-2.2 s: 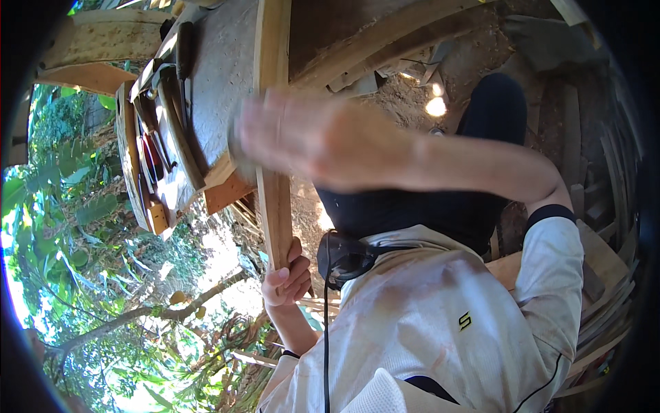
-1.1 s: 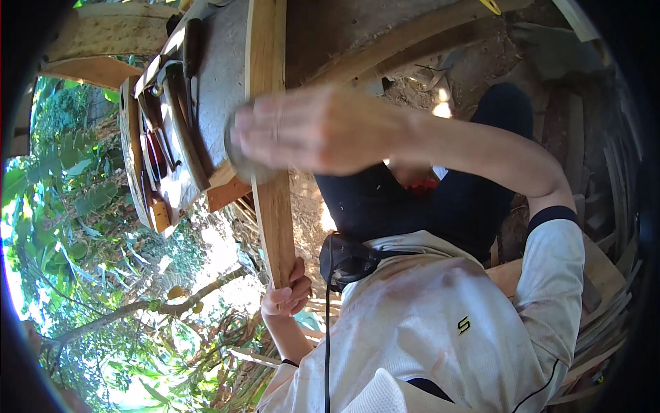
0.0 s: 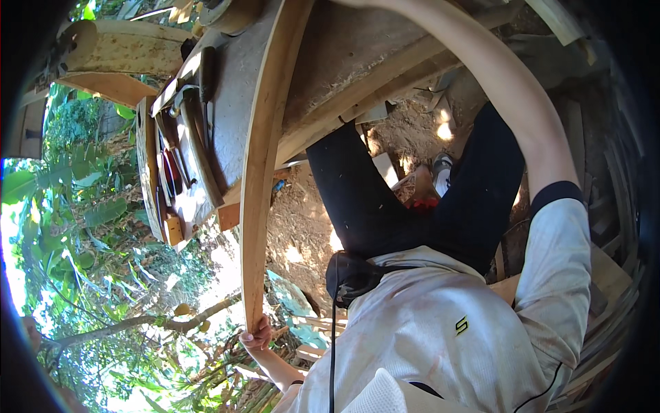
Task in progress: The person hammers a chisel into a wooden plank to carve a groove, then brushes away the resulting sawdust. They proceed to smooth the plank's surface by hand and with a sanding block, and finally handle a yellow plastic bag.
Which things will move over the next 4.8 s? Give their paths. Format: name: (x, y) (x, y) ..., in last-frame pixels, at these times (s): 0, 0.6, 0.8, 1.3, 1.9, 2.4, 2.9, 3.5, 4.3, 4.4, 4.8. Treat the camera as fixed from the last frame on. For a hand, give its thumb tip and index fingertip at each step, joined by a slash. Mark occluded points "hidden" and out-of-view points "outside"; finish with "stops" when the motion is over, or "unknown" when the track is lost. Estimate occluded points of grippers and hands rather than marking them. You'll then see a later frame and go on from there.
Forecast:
long wooden plank: (267, 119) (267, 115) (256, 126) (278, 119) (283, 121) (285, 110) (284, 122) (273, 127) (278, 126) (274, 127) (277, 121)
round sanding disc: hidden hidden hidden (263, 112) (294, 241) (280, 206) (275, 89) (260, 116) (270, 98) (275, 60) outside
left hand: (250, 338)/(261, 326) (246, 333)/(262, 325) (248, 333)/(268, 330) (270, 277)/(316, 294) (279, 244)/(320, 224) (283, 252)/(330, 238) (271, 279)/(316, 279) (247, 317)/(273, 303) (237, 292)/(248, 286) (230, 298)/(242, 295) (223, 306)/(234, 305)
right hand: outside outside (261, 49)/(258, 48) (282, 156)/(279, 147) (324, 259)/(311, 251) (304, 208)/(290, 199) (295, 125)/(285, 118) (292, 120)/(291, 119) (295, 89)/(275, 84) (306, 65)/(291, 61) (334, 21)/(325, 17)

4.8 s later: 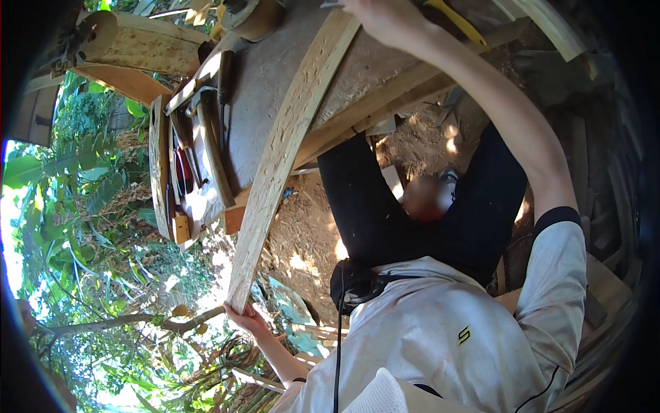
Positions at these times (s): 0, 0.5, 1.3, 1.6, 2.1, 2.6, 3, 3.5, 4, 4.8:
long wooden plank: (290, 126) (289, 121) (296, 118) (304, 111) (314, 106) (301, 113) (285, 122) (278, 124) (270, 122) (300, 104)
round sanding disc: (333, 4) (309, 47) (293, 71) (294, 103) (301, 196) (294, 80) (286, 101) (320, 4) (284, 40) (305, 46)
left hand: (224, 306)/(235, 305) (226, 310)/(234, 304) (265, 282)/(284, 279) (290, 246)/(304, 263) (303, 238)/(313, 256) (275, 271)/(290, 275) (247, 293)/(263, 291) (227, 308)/(236, 302) (225, 303)/(233, 299) (271, 282)/(288, 287)
right hand: (354, 32)/(345, 27) (341, 39)/(332, 39) (303, 150)/(290, 142) (313, 163)/(306, 154) (326, 174)/(305, 158) (313, 110)/(303, 106) (315, 87)/(299, 84) (334, 28)/(333, 28) (307, 32)/(308, 33) (323, 97)/(315, 94)

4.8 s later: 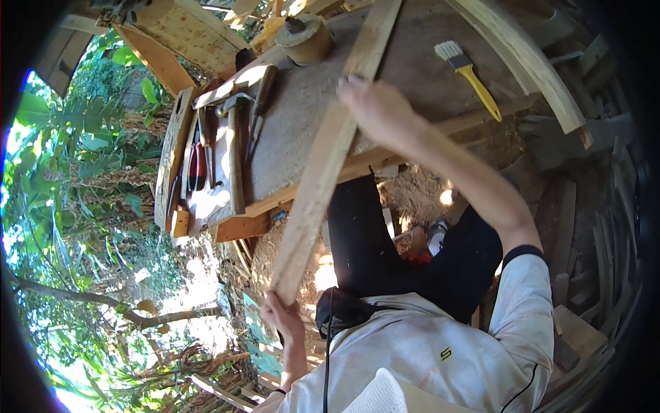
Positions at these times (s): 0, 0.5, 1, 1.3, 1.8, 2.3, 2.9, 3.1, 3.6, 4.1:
long wooden plank: (335, 134) (352, 121) (343, 126) (339, 130) stops
round sanding disc: (349, 83) (310, 235) (416, 38) (434, 38) (425, 38) stops
claw hammer: (235, 153) (235, 153) (235, 153) (235, 153) (235, 153) (230, 149) (219, 125) (406, 179) (505, 238) (497, 230)
left hand: (262, 293)/(277, 301) (295, 272)/(308, 290) (270, 272)/(283, 273) (221, 242)/(213, 235) (187, 194)/(170, 196) (245, 146)/(231, 158) (248, 169)/(240, 177) (377, 217)/(362, 196) (229, 167)/(224, 173) (212, 177)/(207, 184)
right hand: (352, 133)/(346, 129) (333, 226)/(316, 217) (408, 47)/(414, 18) (402, 59)/(407, 29) (398, 62)/(404, 38) (402, 63)/(408, 38) (371, 121)/(359, 94) (400, 167)/(385, 135) (513, 205)/(509, 199) (508, 199)/(503, 189)

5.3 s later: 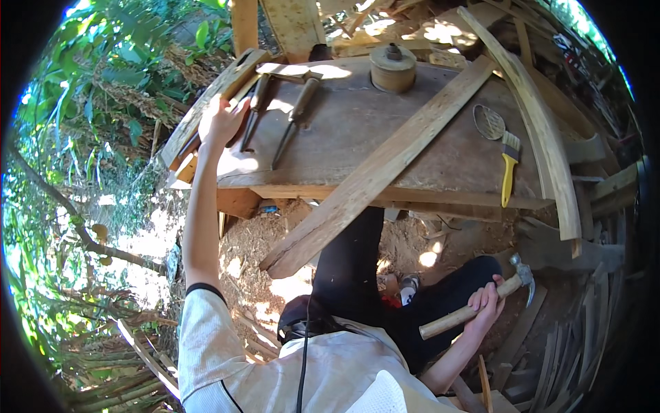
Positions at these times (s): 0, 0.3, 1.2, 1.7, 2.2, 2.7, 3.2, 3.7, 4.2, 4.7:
round sanding disc: (489, 122) (489, 122) (489, 122) (489, 122) (489, 122) (489, 122) (489, 122) (493, 123) (482, 132) (424, 61)
claw hammer: (480, 306) (482, 311) (482, 320) (477, 314) (479, 313) (475, 311) (482, 313) (474, 318) (478, 329) (476, 328)
wooden-handled chisel with bent tip: (254, 109) (264, 106) (236, 84) (263, 99) (259, 108) stops
red-handled pliers: (246, 119) (246, 119) (246, 119) (254, 138) (254, 128) stops
yellow-handled paintbrush: (509, 165) (509, 165) (509, 165) (509, 165) (509, 165) (509, 165) (509, 165) (506, 165) (489, 137) (426, 65)
left hand: (262, 102)/(245, 111) (283, 96)/(259, 90) (245, 64)/(238, 77) (281, 93)/(265, 106) (244, 115)/(239, 116) (230, 99)/(225, 103) (353, 110)/(345, 92) (514, 175)/(509, 132) (470, 149)/(487, 135) (421, 84)/(438, 66)
right hand: (497, 288)/(500, 280) (499, 290)/(502, 282) (501, 296)/(504, 287) (493, 293)/(495, 284) (494, 291)/(497, 282) (490, 290)/(493, 281) (485, 294)/(486, 286) (471, 302)/(473, 295) (481, 311)/(483, 304) (480, 312)/(482, 304)

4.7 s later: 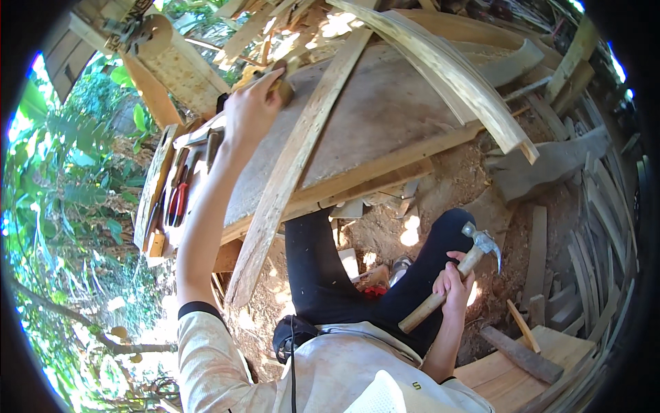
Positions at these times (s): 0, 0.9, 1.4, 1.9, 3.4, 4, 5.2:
round sanding disc: (270, 74) (240, 155) stops
claw hammer: (452, 281) (414, 225) (375, 129) (397, 132) (394, 128) (392, 129) (375, 111)
yellow-handled paintbrush: (272, 76) (233, 182) stops
yellow plastic bag: hidden hidden hidden (260, 79) (261, 70) (265, 66) (260, 72)
left hand: (274, 96)/(281, 71) (258, 245)/(242, 218) (216, 97)/(216, 99) (262, 81)/(253, 89) (262, 77)/(255, 79) (258, 68)/(250, 76) (249, 73)/(244, 78)
right hand: (450, 263)/(450, 255) (418, 209)/(414, 199) (393, 120)/(389, 114) (401, 124)/(397, 118) (398, 124)/(393, 117) (395, 125)/(391, 118) (391, 97)/(400, 104)

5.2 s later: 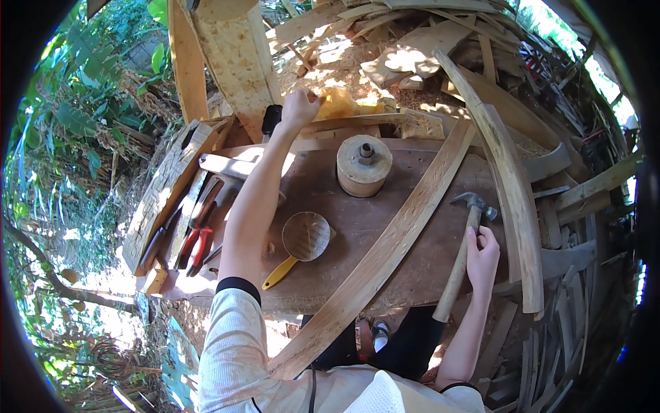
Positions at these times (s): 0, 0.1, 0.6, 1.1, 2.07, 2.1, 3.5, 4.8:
claw hammer: (463, 256) (459, 255) (428, 286) stops
yellow plastic bag: (337, 103) (336, 103) (333, 106) (339, 106) (348, 123) (355, 124) (348, 92) (339, 84)
left hand: (324, 99)/(315, 99) (323, 95)/(314, 97) (316, 102)/(307, 106) (314, 98)/(308, 108) (335, 128)/(324, 114) (339, 125)/(327, 116) (310, 79)/(319, 88) (304, 77)/(313, 75)
right hand: (472, 230)/(473, 235) (474, 228)/(479, 232) (324, 92)/(327, 76) (352, 108)/(361, 101) (353, 107)/(357, 101) (361, 108)/(363, 101) (376, 122)/(383, 106) (352, 74)/(360, 55)

